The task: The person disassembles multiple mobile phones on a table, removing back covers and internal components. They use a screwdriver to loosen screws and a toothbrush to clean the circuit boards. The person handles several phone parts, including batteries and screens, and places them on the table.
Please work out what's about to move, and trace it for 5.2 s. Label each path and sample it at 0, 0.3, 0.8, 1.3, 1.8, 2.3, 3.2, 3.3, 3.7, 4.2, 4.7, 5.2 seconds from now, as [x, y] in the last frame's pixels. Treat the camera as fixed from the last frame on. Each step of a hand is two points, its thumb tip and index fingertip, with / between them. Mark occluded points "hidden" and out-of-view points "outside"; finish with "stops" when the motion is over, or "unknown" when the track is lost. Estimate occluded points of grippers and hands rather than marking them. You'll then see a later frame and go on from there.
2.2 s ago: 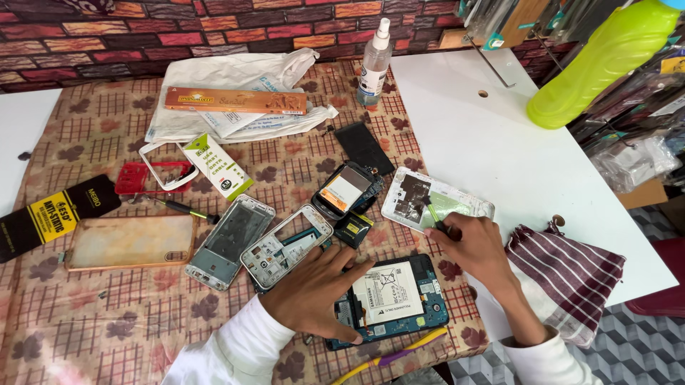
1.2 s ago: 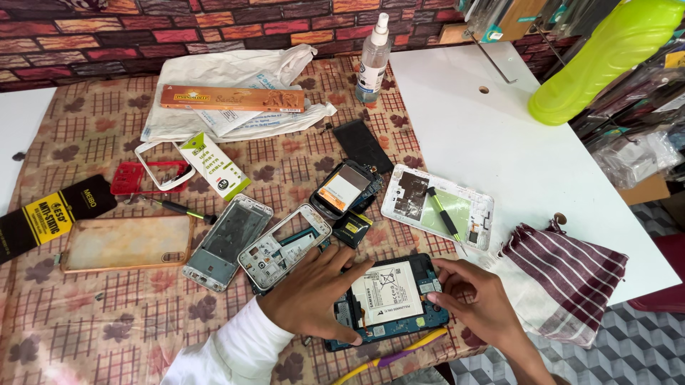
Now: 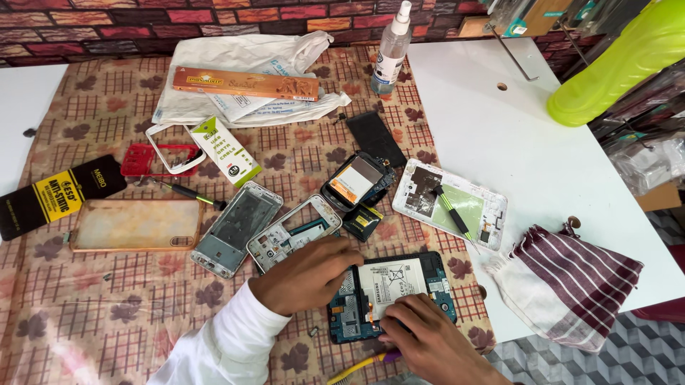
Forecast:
blue circuit board: [353, 324] [353, 324] [353, 324] [353, 324] [353, 324] [353, 324] [353, 324] [353, 324] [353, 324] [353, 324] [399, 325] [398, 325]
left hand: [342, 276]/[359, 264] [338, 268]/[354, 259] [343, 279]/[354, 266] [345, 284]/[352, 279] [353, 299]/[353, 279] [358, 307]/[357, 279] [361, 308]/[358, 281] [360, 309]/[358, 281] [360, 308]/[360, 281] [362, 345]/[379, 253] [361, 357]/[378, 248] [351, 349]/[383, 253]
right hand: [385, 343]/[387, 326] [389, 346]/[384, 329] [395, 320]/[391, 308] [493, 267]/[492, 264] [446, 306]/[438, 296] [432, 301]/[440, 297] [440, 297]/[441, 293] [450, 301]/[445, 293] [440, 304]/[438, 297] [432, 311]/[436, 286] [439, 322]/[437, 262] [435, 324]/[433, 273]

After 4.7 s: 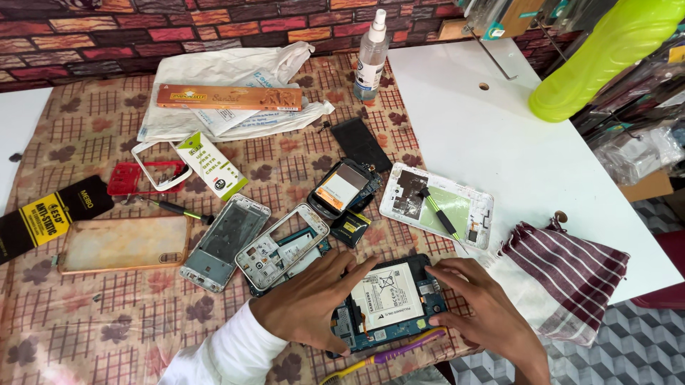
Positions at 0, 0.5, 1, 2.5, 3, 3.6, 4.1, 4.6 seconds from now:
yellow and purple toothbrush: [383, 356] [383, 356] [383, 367] [410, 247] stops
left hand: [352, 367]/[367, 255] [343, 359]/[371, 261] [344, 356]/[373, 261] [335, 351]/[349, 274] [325, 353]/[355, 274] [328, 350]/[357, 272] [331, 351]/[351, 267] [329, 354]/[348, 262]
right hand: [431, 327]/[426, 266] [428, 329]/[423, 278] [423, 370]/[418, 351] [429, 294]/[430, 273] [430, 294]/[431, 274] [425, 332]/[423, 280] [426, 331]/[423, 279] [433, 346]/[421, 277]

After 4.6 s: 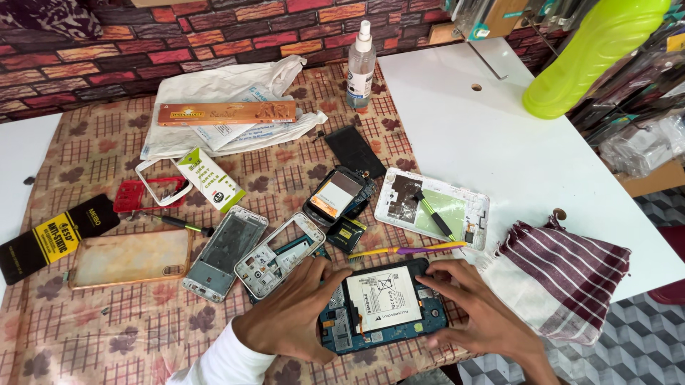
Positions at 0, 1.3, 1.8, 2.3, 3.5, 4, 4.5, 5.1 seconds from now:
blue circuit board: [386, 334] [384, 334] [383, 327] [383, 327] [383, 329] [383, 328] [383, 325] [386, 319]
left hand: [325, 360]/[343, 267] [324, 359]/[347, 269] [324, 353]/[349, 265] [325, 355]/[350, 268] [322, 354]/[353, 270] stops
right hand: [432, 348]/[417, 279] [439, 343]/[405, 269] [431, 329]/[412, 281] [435, 327]/[395, 273] [439, 332]/[401, 281] [435, 332]/[412, 289] [431, 334]/[417, 304] [432, 318]/[432, 312]

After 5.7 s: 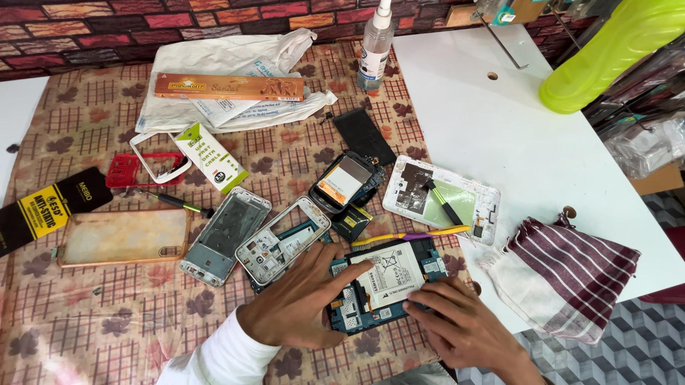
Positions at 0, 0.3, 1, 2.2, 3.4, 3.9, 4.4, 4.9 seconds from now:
yellow and purple toothbrush: [411, 235] [411, 235] [411, 235] [411, 235] [411, 235] [410, 233] [448, 193] [350, 269]
blue circuit board: [390, 312] [388, 314] [392, 312] [406, 307] [385, 232] [378, 230] [373, 227] [369, 225]
left hand: [336, 339]/[367, 259] [337, 341]/[369, 259] [335, 343]/[364, 259] [352, 304]/[362, 258] [327, 213]/[347, 193] [316, 203]/[344, 198] [296, 199]/[339, 200] [276, 199]/[334, 190]
right hand: [424, 325]/[410, 310] [411, 323]/[405, 308] [428, 310]/[425, 298] [470, 307]/[475, 295] [477, 260]/[473, 251] [442, 244]/[433, 221] [479, 223]/[474, 207] [381, 297]/[374, 277]

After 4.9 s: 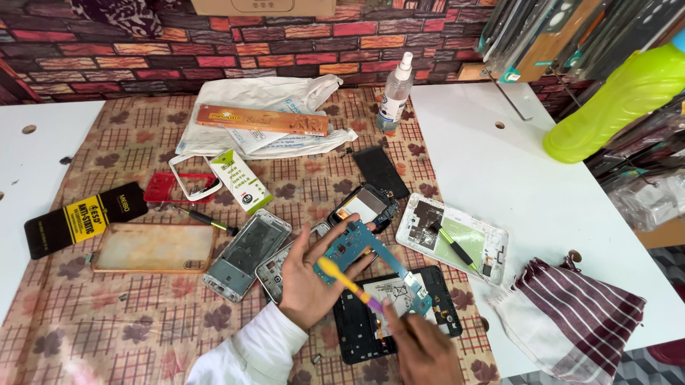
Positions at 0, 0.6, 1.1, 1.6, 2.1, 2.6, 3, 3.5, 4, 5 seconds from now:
yellow and purple toothbrush: [364, 296] [370, 298] [364, 318] [348, 329] [386, 297] [373, 303] [383, 289] [385, 280] [376, 278] [469, 327]
left hand: [302, 223]/[354, 219] [299, 226]/[358, 221] [300, 226]/[362, 222] [298, 225]/[361, 224] [301, 226]/[362, 223] [311, 227]/[365, 226] [320, 229]/[365, 227] [323, 230]/[366, 227] [320, 229]/[366, 227] [356, 255]/[356, 216]
right hand: [393, 328]/[386, 306] [380, 342]/[382, 320] [380, 361]/[381, 334] [364, 359]/[370, 339] [393, 337]/[397, 315] [391, 333]/[394, 308] [391, 334]/[394, 309] [391, 325]/[399, 299] [385, 321]/[391, 293] [477, 344]/[472, 332]

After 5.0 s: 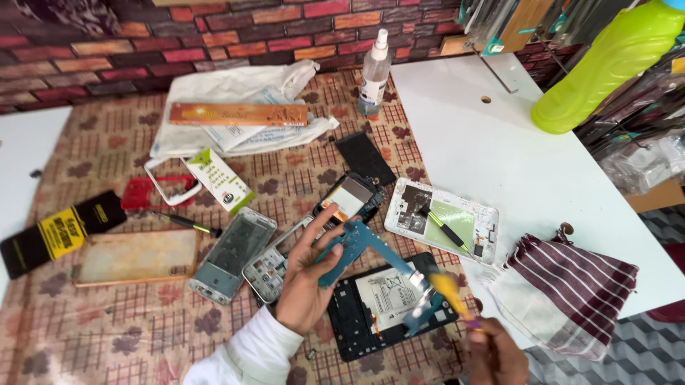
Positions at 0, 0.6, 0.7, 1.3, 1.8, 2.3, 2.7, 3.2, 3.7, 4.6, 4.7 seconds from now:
yellow and purple toothbrush: [462, 310] [496, 202] [487, 191] [457, 223] [391, 274] [415, 263] [449, 251] [459, 263] [458, 261] [504, 240] [510, 238]
blue circuit board: [382, 249] [397, 229] [392, 236] [372, 236] [372, 235] [364, 241] [369, 237] [367, 234] [351, 223] [379, 254] [383, 254]
left hand: [341, 249]/[339, 209] [293, 229]/[335, 198] [300, 225]/[348, 204] [331, 235]/[362, 233] [326, 234]/[354, 241] [326, 235]/[356, 245] [327, 236]/[356, 243] [323, 234]/[355, 239] [308, 227]/[341, 229] [335, 243]/[368, 252] [340, 248]/[371, 256]
right hand: [471, 327]/[466, 315] [450, 248]/[472, 252] [450, 237]/[472, 237] [459, 232]/[451, 240] [412, 291]/[412, 287] [429, 284]/[429, 288] [452, 271]/[452, 275] [467, 284]/[471, 294] [466, 282]/[472, 295] [458, 266]/[460, 261] [464, 265]/[464, 260]

